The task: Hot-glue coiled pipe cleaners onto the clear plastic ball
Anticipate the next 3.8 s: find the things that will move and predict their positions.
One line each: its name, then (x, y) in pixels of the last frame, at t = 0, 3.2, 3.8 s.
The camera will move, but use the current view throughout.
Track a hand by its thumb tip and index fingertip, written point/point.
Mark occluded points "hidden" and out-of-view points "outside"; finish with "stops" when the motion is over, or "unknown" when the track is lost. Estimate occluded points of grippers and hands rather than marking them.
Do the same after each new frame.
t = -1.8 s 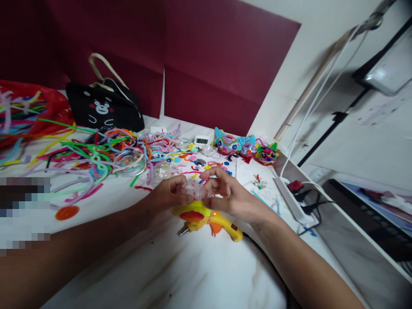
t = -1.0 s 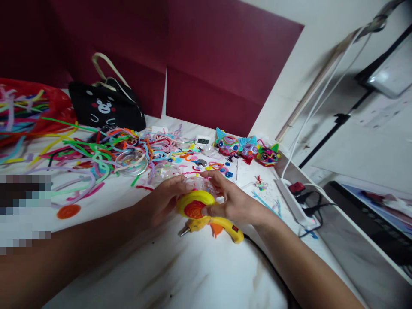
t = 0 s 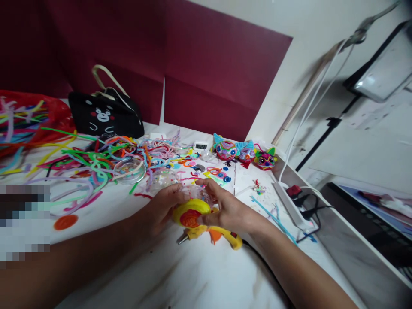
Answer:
clear plastic ball with yellow and orange coils: (192, 204) (202, 186) (217, 173)
right hand: (198, 223)/(194, 186) (222, 187)/(219, 178) (230, 180)/(226, 173)

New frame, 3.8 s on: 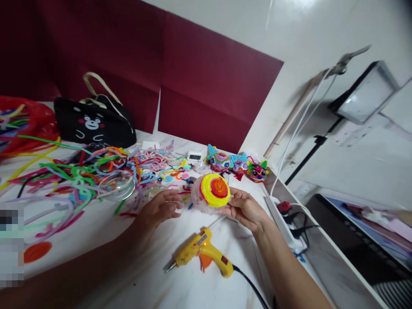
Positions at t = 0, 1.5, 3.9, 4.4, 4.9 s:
clear plastic ball with yellow and orange coils: (210, 193) (157, 181) (190, 231) (191, 231) (189, 234)
short pink pipe cleaner: hidden (188, 191) (222, 257) (213, 244) (227, 224)
left hand: (177, 201)/(178, 194) (162, 185)/(153, 168) unknown
right hand: (224, 201)/(219, 193) (194, 196)/(196, 194) (212, 247)/(218, 239) (218, 237)/(224, 236) (218, 227)/(224, 231)

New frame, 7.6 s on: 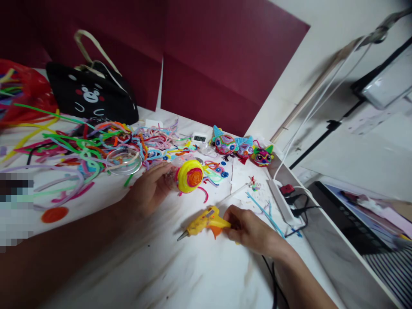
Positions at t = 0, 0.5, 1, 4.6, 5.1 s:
clear plastic ball with yellow and orange coils: (185, 175) (186, 177) (189, 182) (191, 189) (192, 188)
yellow hot glue gun: (208, 221) (226, 197) (240, 199) (216, 208) (218, 208)
left hand: (174, 166)/(170, 165) (181, 166)/(170, 172) (190, 182)/(179, 183) (192, 194)/(181, 195) (192, 195)/(181, 195)
right hand: (225, 232)/(226, 229) (241, 214)/(238, 202) (233, 214)/(242, 207) (227, 230)/(228, 216) (230, 228)/(231, 215)

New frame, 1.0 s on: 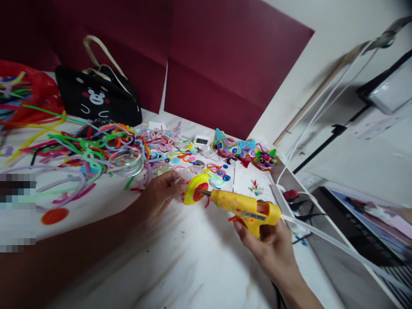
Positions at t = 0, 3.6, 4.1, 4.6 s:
yellow hot glue gun: (246, 209) (215, 215) (218, 215) (214, 218)
left hand: (192, 186)/(180, 186) (194, 199)/(183, 199) stops
right hand: (236, 221)/(246, 213) (229, 238)/(231, 223) (233, 236)/(234, 222) (229, 240)/(230, 226)

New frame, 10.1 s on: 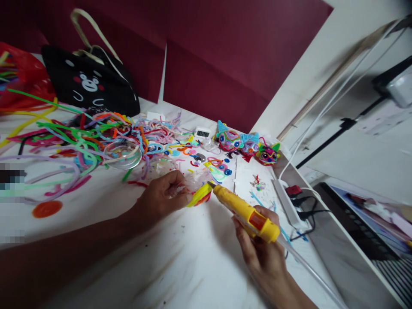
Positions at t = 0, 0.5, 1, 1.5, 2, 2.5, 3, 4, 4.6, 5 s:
clear plastic ball with yellow and orange coils: (196, 186) (196, 186) (189, 177) (183, 168) (181, 163) (181, 164) (191, 177) (194, 185) stops
short pink pipe cleaner: hidden hidden (196, 185) (196, 185) (186, 188) (207, 179) (210, 175) (196, 174) stops
yellow hot glue gun: hidden hidden (225, 220) (216, 237) stops

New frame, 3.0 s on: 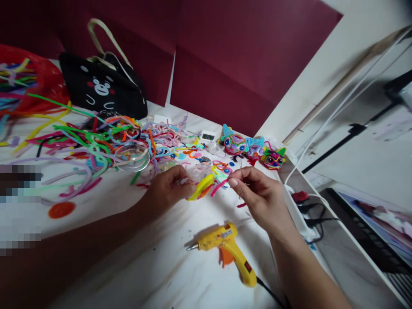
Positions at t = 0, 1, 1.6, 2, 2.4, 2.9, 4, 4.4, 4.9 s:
clear plastic ball with yellow and orange coils: (199, 181) (202, 190) (200, 190) (200, 190) (201, 190) (202, 191) (204, 195) stops
short pink pipe cleaner: (223, 183) (209, 181) (208, 182) (208, 182) (209, 182) (209, 183) (208, 190) stops
left hand: (194, 187)/(184, 187) (203, 193)/(188, 190) (197, 191)/(182, 188) (194, 191)/(179, 189) (195, 192)/(182, 188) (196, 192)/(181, 188) (196, 196)/(181, 190) stops
right hand: (228, 179)/(229, 184) (222, 182)/(221, 185) (219, 182)/(216, 186) (217, 180)/(218, 183) (215, 182)/(219, 185) (213, 190)/(222, 186) (217, 198)/(219, 186) (220, 195)/(223, 190) (221, 193)/(224, 190)

